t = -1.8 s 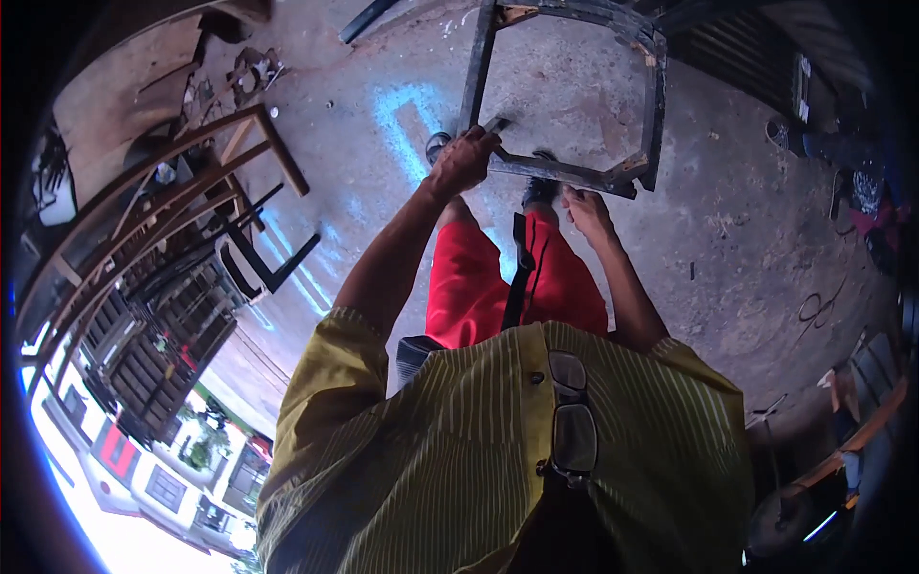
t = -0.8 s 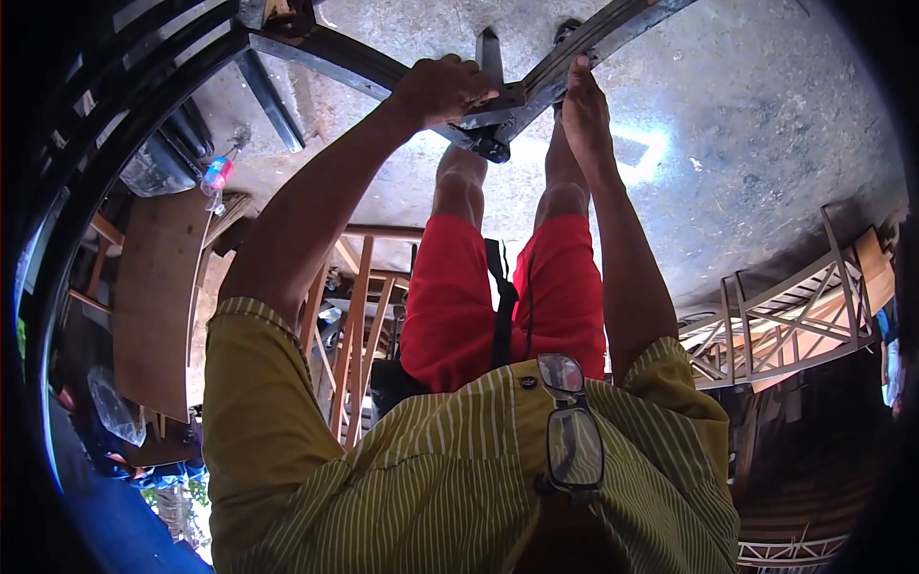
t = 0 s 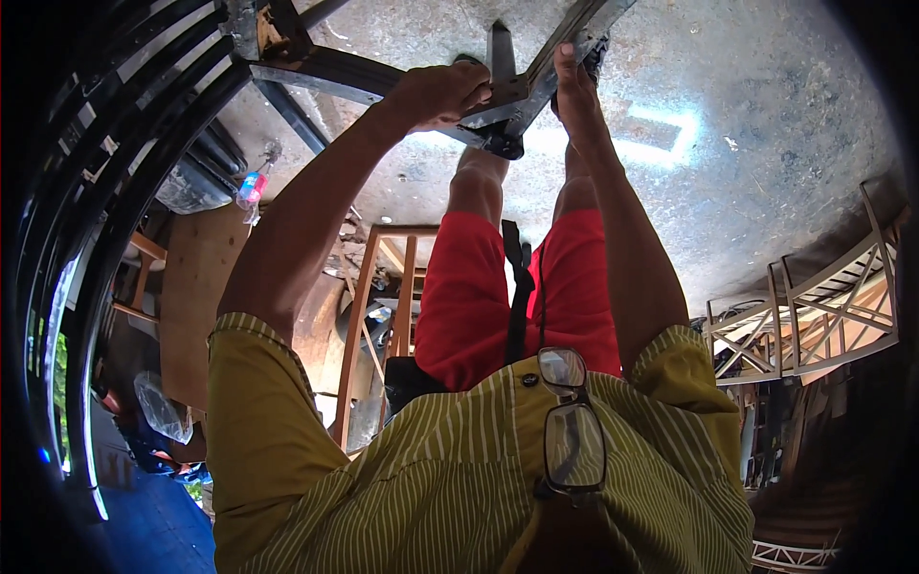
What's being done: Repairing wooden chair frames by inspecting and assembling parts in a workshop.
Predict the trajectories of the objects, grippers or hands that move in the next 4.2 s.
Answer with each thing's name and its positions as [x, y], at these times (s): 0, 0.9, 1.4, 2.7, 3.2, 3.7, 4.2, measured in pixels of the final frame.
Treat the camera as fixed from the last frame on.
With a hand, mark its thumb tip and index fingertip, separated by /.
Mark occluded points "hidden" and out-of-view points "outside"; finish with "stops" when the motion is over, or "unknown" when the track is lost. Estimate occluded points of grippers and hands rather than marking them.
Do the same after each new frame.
black slat-back wooden chair frame: [266, 50] [263, 49] [264, 48] outside outside outside outside
left hand: [496, 89]/[469, 89] [481, 86]/[461, 86] [489, 88]/[475, 76] [480, 99]/[474, 87] [486, 95]/[471, 89] [484, 94]/[474, 83] [473, 101]/[476, 81]
right hand: [566, 49]/[553, 50] [560, 62]/[554, 52] [513, 105]/[521, 119] [527, 112]/[519, 122] stops

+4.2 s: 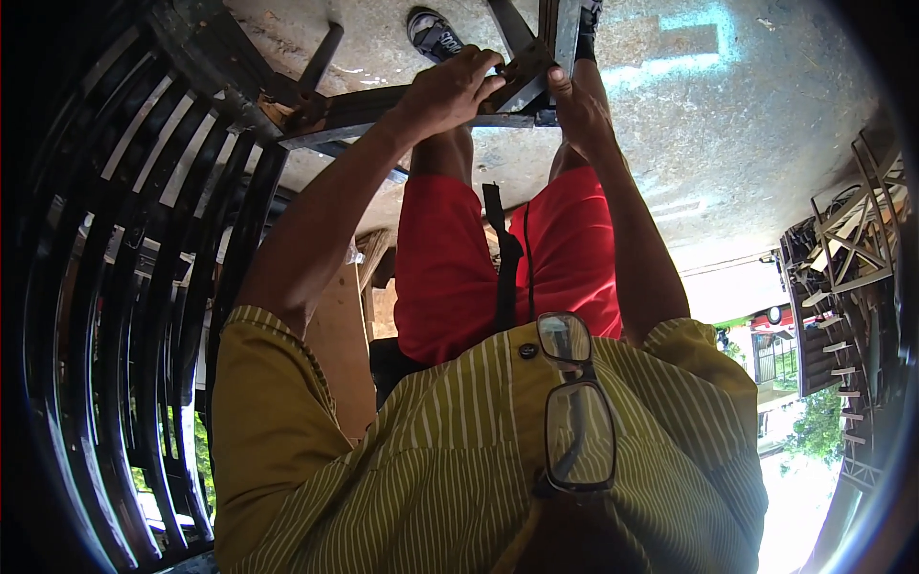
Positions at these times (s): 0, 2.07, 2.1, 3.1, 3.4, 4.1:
black slat-back wooden chair frame: [237, 83] [235, 81] [232, 82] [225, 74] [247, 68] [245, 62]
left hand: [505, 83]/[498, 63] [507, 71]/[494, 70] [508, 73]/[495, 68] [507, 86]/[501, 84] [507, 78]/[494, 72] [490, 106]/[489, 81]
right hand: [561, 72]/[556, 80] [564, 75]/[560, 84] [564, 74]/[561, 83] [552, 92]/[558, 78] [552, 77]/[550, 92] [532, 67]/[530, 73]

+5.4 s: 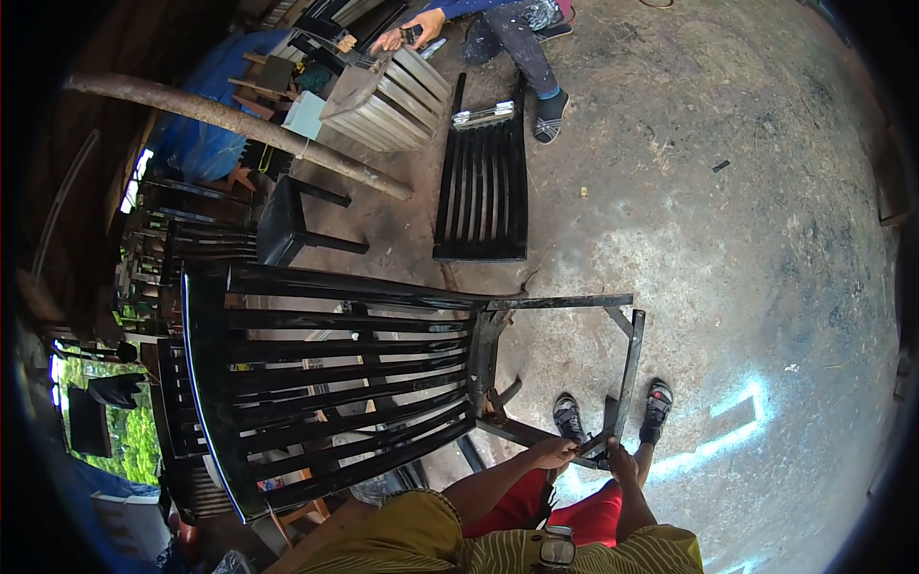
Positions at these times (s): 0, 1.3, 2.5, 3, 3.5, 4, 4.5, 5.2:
black slat-back wooden chair frame: [481, 366] [465, 356] [467, 360] [465, 357] [477, 357] [480, 354] [485, 359] [479, 363]
small metal wrench: [589, 445] hidden hidden hidden hidden [594, 437] [582, 474] [548, 518]
left hand: [572, 455]/[574, 451] [596, 443]/[592, 438] [592, 440]/[594, 434] [599, 435]/[592, 440] [577, 444]/[571, 440] [590, 440]/[585, 426] [586, 488]/[587, 476] [536, 529]/[538, 519]
right hand: [615, 439]/[613, 449] [621, 444]/[620, 457] [620, 441]/[620, 455] [622, 441]/[622, 458] [623, 443]/[625, 456] [626, 445]/[629, 452] [619, 463]/[624, 437] [566, 523]/[573, 516]

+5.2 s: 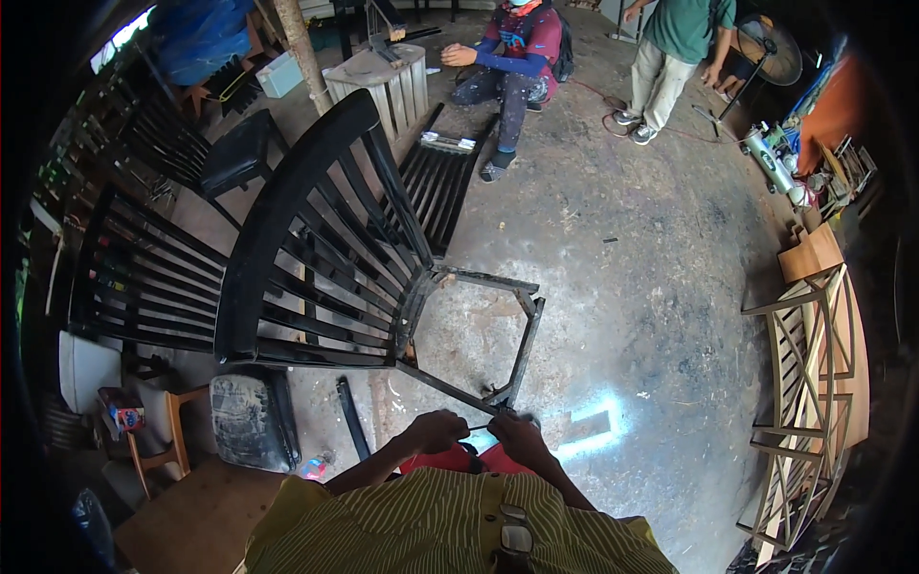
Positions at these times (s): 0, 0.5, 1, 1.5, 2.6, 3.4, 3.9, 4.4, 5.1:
small metal wrench: [477, 428] [513, 416] hidden hidden hidden hidden hidden hidden hidden
left hand: [468, 436]/[465, 433] [502, 422]/[511, 414] [482, 434]/[472, 430] [607, 388]/[601, 380] [722, 444]/[726, 430] [723, 507]/[723, 501] [751, 570]/[750, 566] outside outside
right hand: [494, 430]/[497, 427] [583, 459]/[585, 449] [592, 559]/[585, 561] [566, 547]/[559, 546] outside/[640, 573] outside outside outside outside

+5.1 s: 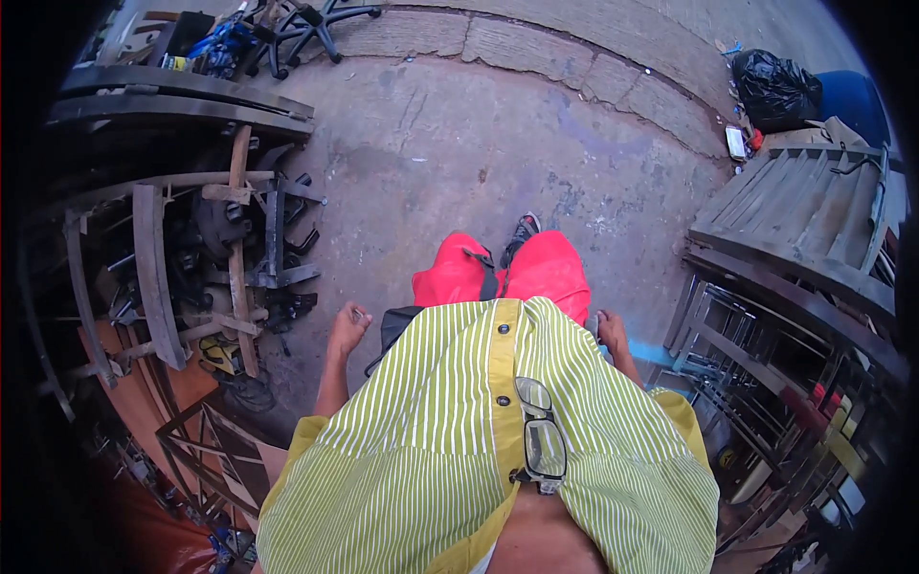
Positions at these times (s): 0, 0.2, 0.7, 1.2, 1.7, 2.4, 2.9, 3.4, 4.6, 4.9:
small metal wrench: hidden hidden [382, 78] outside outside hidden hidden hidden hidden hidden
left hand: [366, 316]/[360, 314] [388, 293]/[384, 293] [394, 82]/[386, 80] [430, 16]/[426, 23] outside outside outside outside [153, 15]/[153, 18] [139, 29]/[139, 31]
right hand: [600, 311]/[597, 313] [630, 177]/[627, 178] [635, 110]/[632, 120] outside outside outside outside outside outside outside

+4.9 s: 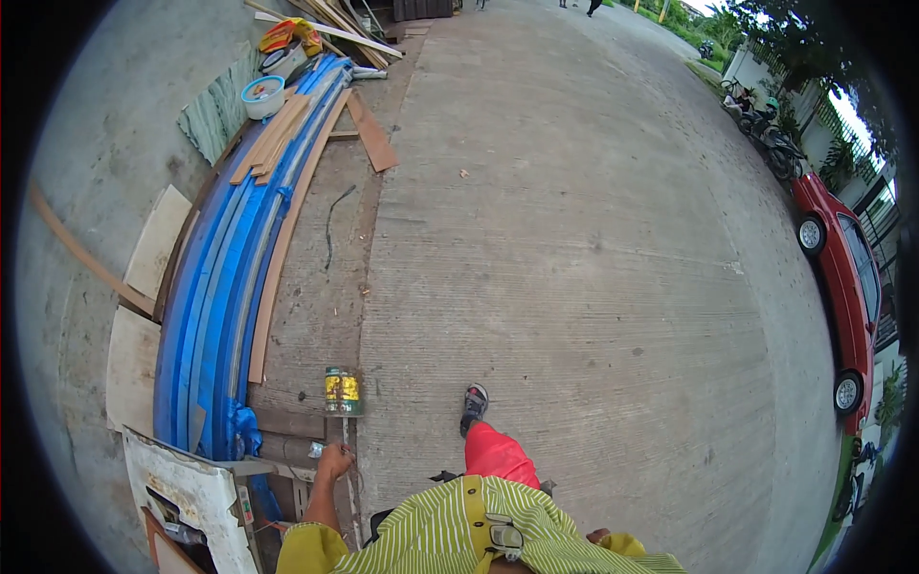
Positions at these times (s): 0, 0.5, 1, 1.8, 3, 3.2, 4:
small metal wrench: hidden hidden [374, 143] [384, 66] [406, 30] hidden hidden
left hand: [354, 467]/[348, 459] [360, 350]/[357, 354] [380, 145]/[376, 146] [387, 68]/[384, 67] [408, 30]/[406, 31] [411, 31]/[407, 33] [403, 17]/[401, 19]
right hand: [585, 536]/[588, 533] [526, 203]/[527, 206] [550, 223]/[557, 231] [486, 90]/[488, 95] [480, 45]/[481, 47] [480, 34]/[481, 38] [465, 27]/[466, 29]

